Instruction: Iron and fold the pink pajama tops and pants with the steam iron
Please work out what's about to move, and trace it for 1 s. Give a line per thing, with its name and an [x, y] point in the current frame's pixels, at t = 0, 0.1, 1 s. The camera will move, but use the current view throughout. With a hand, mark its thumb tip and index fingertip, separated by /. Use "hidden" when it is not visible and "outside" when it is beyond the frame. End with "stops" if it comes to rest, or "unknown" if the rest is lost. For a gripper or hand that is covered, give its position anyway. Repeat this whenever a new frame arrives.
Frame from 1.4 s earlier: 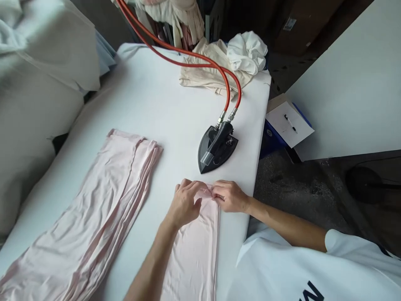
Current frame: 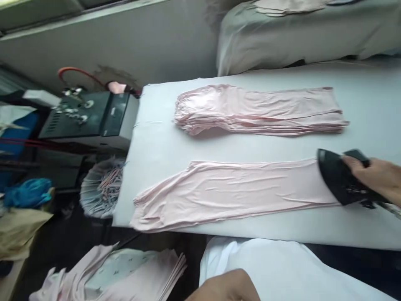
black steam iron: [346, 177] [342, 176] [302, 180]
right hand: [336, 159]/[358, 174] [322, 164]/[349, 174] [284, 162]/[299, 172]

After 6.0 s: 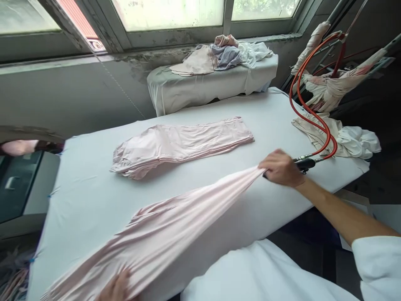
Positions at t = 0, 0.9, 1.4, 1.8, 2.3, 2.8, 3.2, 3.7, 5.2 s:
pink pajama pants: [166, 234] [240, 240] [169, 202] [190, 212] [213, 188] [205, 191] [219, 198] [221, 192] [228, 195]
right hand: [260, 173]/[254, 176] [292, 190]/[294, 195] [252, 159]/[242, 161] [261, 192]/[252, 183] [261, 182]/[260, 175] [247, 159]/[243, 159] [254, 181]/[255, 178] [258, 185]/[259, 186] [262, 183]/[265, 181]

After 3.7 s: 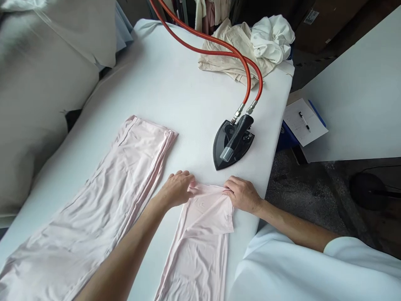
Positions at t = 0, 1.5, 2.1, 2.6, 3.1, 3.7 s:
black steam iron: [232, 143] [232, 143] [232, 143] [223, 198] outside [205, 271]
pink pajama pants: [197, 251] [206, 250] [194, 256] outside outside outside
left hand: [191, 189]/[193, 186] [193, 191]/[184, 188] [218, 201]/[210, 186] outside outside outside
right hand: [225, 191]/[227, 192] [227, 192]/[229, 184] [229, 174]/[226, 167] [220, 220]/[228, 200] outside outside/[195, 286]

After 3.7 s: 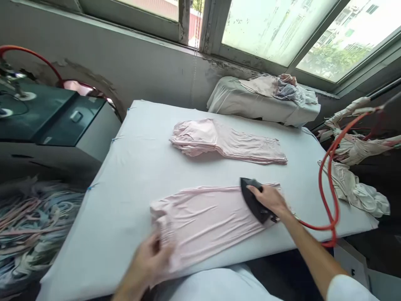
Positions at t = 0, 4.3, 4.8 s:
black steam iron: [258, 200] [300, 189] [277, 193]
pink pajama pants: [210, 222] [238, 142] [238, 142]
right hand: [247, 187]/[255, 195] [300, 184]/[304, 188] [266, 187]/[278, 192]

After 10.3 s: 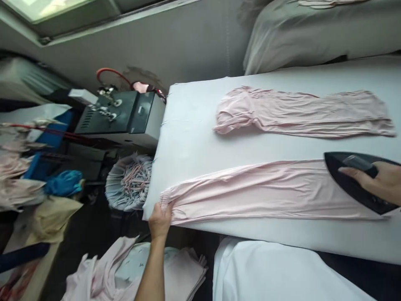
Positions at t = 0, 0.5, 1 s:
black steam iron: [360, 179] [193, 200] [380, 190]
pink pajama pants: [263, 192] [238, 193] [271, 183]
left hand: [170, 204]/[164, 210] [163, 202]/[160, 205] [304, 229]/[296, 197]
right hand: [333, 168]/[362, 180] [171, 216]/[186, 206] [360, 174]/[378, 184]

